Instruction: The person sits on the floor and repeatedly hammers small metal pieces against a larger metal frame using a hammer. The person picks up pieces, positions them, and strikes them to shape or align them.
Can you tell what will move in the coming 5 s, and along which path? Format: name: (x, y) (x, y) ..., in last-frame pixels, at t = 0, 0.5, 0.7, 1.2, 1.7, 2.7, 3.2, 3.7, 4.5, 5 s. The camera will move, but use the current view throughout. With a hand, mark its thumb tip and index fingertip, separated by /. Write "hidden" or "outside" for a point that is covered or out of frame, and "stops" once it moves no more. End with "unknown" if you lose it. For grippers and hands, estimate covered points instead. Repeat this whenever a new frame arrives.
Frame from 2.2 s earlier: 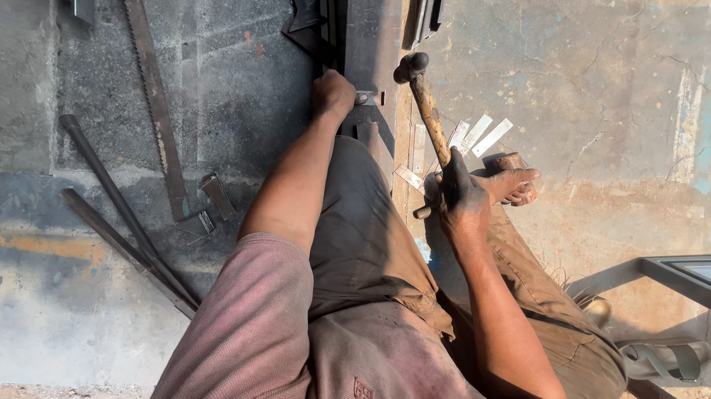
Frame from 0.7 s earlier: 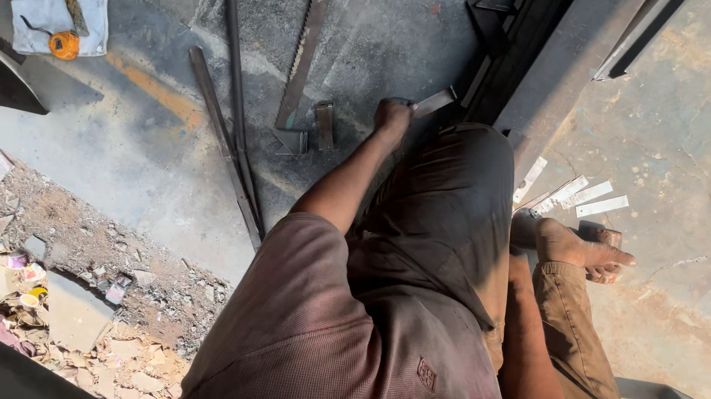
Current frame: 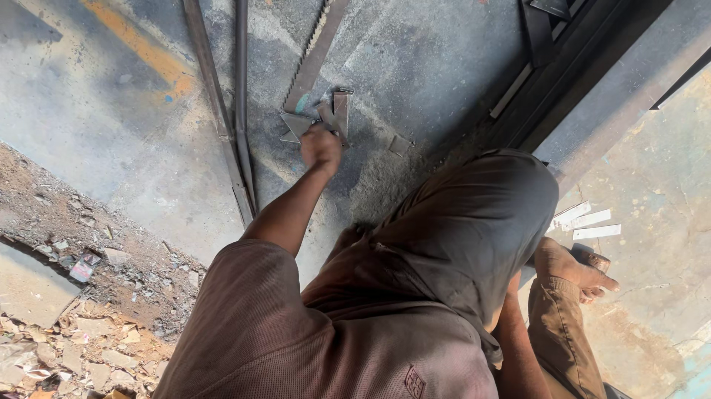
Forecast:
metal strip with bent end: (328, 117) (344, 127) (344, 127) (347, 127) (349, 117) (354, 94) hidden hidden hidden hidden
left hand: (331, 130)/(326, 128) (325, 103)/(324, 100) (332, 101)/(334, 92) (346, 97)/(350, 95) (350, 102)/(352, 94) (367, 113)/(344, 83) (350, 108)/(350, 82) (340, 106)/(350, 78) (386, 91)/(389, 80) (490, 139)/(491, 125)
right hand: (483, 237)/(486, 233) (483, 241)/(486, 237) (478, 239)/(481, 236) (476, 240)/(478, 237) (474, 243)/(475, 241) (472, 245)/(473, 243) (470, 247)/(471, 245) (471, 246)/(471, 244) (507, 258)/(505, 260) (550, 234)/(547, 241)

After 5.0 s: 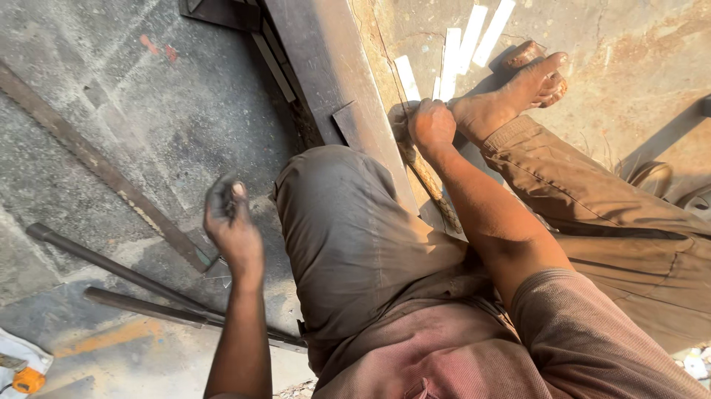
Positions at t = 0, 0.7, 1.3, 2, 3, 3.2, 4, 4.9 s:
flat rusty metal strip: (408, 81) (405, 70) (377, 241) hidden (272, 193) (275, 193) (288, 189) (237, 187)
left hand: (243, 186)/(236, 174) (323, 199)/(311, 179) (359, 255)/(356, 238) (287, 242)/(277, 229) (286, 215)/(281, 204) (289, 215)/(271, 200) (302, 212)/(282, 194) (260, 200)/(270, 199)
right hand: (415, 108)/(423, 110) (411, 116)/(412, 122) (391, 263)/(398, 253) (397, 187)/(407, 170) (374, 194)/(374, 171) (377, 179)/(378, 161) (377, 194)/(370, 173) (384, 177)/(383, 170)

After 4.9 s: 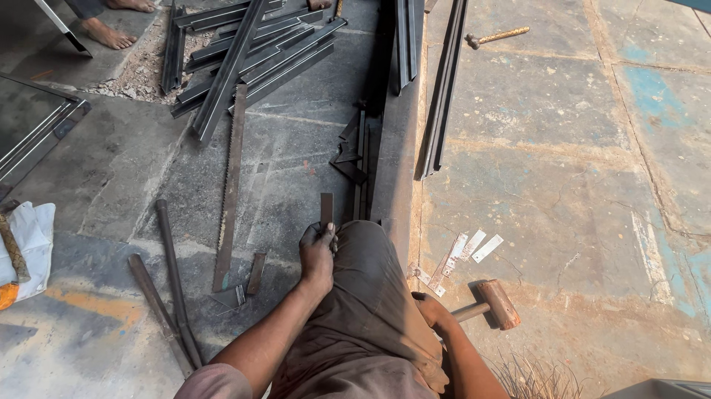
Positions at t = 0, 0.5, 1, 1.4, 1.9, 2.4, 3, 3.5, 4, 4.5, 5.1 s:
flat rusty metal strip: (327, 212) (321, 222) (316, 216) (330, 221) (347, 222) (347, 219) (348, 224) (362, 224) (359, 217) (275, 183) (325, 166)
dark rectangular metal plate: hidden (388, 245) (388, 245) (387, 245) (387, 239) (383, 235) (387, 250) (473, 311) (469, 372) stops
left hand: (332, 225)/(336, 230) (327, 233)/(325, 239) (322, 230)/(320, 235) (331, 232)/(327, 233) (347, 234)/(342, 233) (346, 229)/(341, 229) (348, 234)/(344, 237) (365, 231)/(360, 232) (356, 231)/(352, 240) (288, 200)/(287, 209) (335, 184)/(336, 193)
right hand: (402, 298)/(404, 301) (408, 310)/(421, 315) (420, 271)/(432, 277) (378, 261)/(398, 238) (387, 263)/(400, 238) (387, 264)/(401, 236) (397, 270)/(412, 248) (454, 314)/(463, 318) (444, 298)/(457, 289) (409, 319)/(413, 309) (397, 323)/(401, 316)

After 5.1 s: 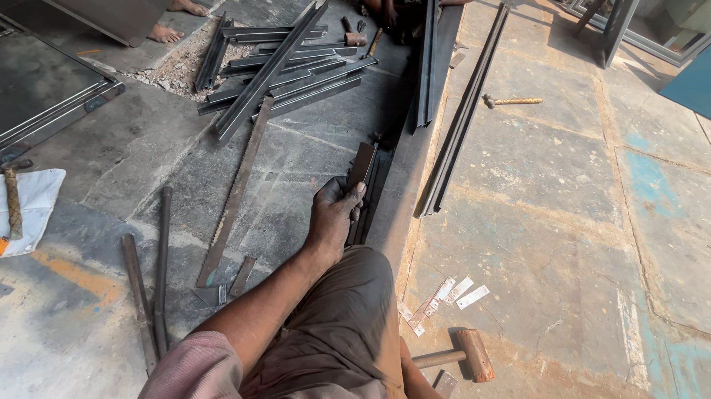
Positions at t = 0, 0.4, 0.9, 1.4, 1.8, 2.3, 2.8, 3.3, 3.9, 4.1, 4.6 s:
ball-peen hammer with wooden handle: hidden (412, 303) (440, 313) (407, 314) (418, 312) (413, 337) (418, 326) (439, 250) (408, 245) (411, 243) (410, 252)
flat rusty metal strip: (359, 168) (360, 175) (407, 159) (361, 234) (378, 238) (394, 243) (388, 239) (380, 242) (378, 231) (377, 230) (375, 241)
left hand: (364, 186)/(362, 195) (366, 190)/(367, 193) (393, 172)/(394, 178) (369, 232)/(364, 233) (377, 247)/(369, 246) (379, 244)/(378, 242) (373, 242)/(367, 237) (366, 245)/(358, 241) (359, 222)/(357, 220) (355, 222)/(356, 222) (360, 233)/(358, 231)
right hand: (378, 342)/(383, 337) (405, 312)/(407, 314) (409, 332)/(409, 330) (404, 334)/(404, 327) (406, 330)/(401, 333) (399, 358)/(398, 345) (407, 343)/(406, 351) (428, 284)/(443, 273) (408, 278)/(423, 264) (408, 278)/(422, 265) (410, 285)/(422, 273)

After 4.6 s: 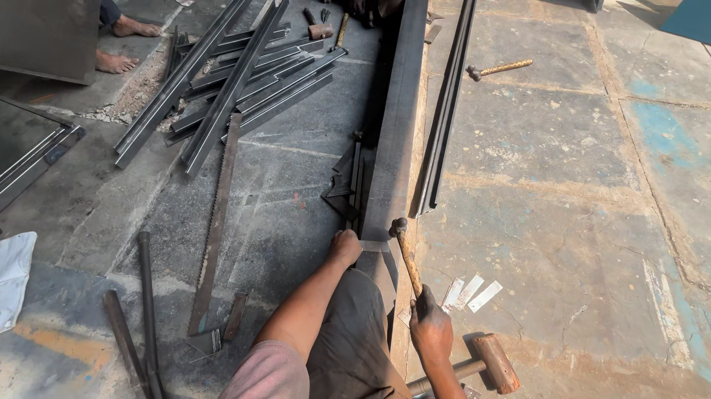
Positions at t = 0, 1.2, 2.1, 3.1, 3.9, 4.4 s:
ball-peen hammer with wooden handle: (409, 263) (406, 255) (449, 255) (420, 320) (419, 317) (417, 304)
flat rusty metal strip: (373, 246) (377, 233) (376, 230) (318, 163) (237, 123) (231, 121)
left hand: (356, 241)/(354, 238) (361, 221)/(354, 212) (375, 233)/(344, 213) (309, 170)/(310, 173) (231, 150)/(243, 151) (221, 151)/(234, 154)
right hand: (413, 299)/(425, 283) (409, 291)/(422, 276) (421, 279)/(426, 290) (411, 344)/(418, 352) (411, 348)/(428, 348) (412, 334)/(424, 335)

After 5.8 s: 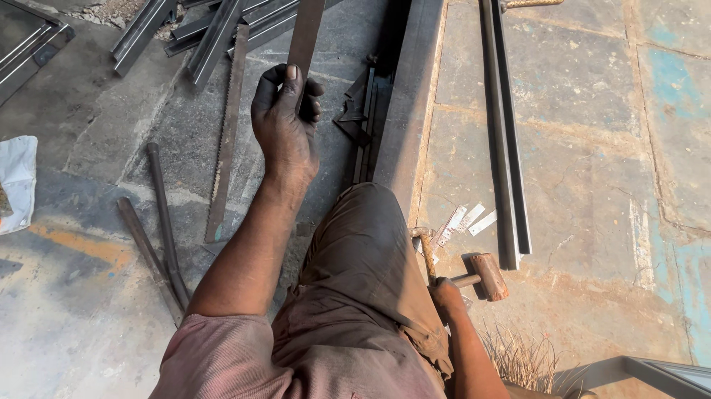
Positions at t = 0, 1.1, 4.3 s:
ball-peen hammer with wooden handle: (429, 259) (420, 258) (464, 239)
flat rusty metal strip: (306, 33) (370, 113) hidden
left hand: (291, 68)/(301, 77) (353, 121)/(352, 126) unknown
right hand: (424, 282)/(435, 284) (417, 284)/(426, 286) (437, 263)/(443, 262)

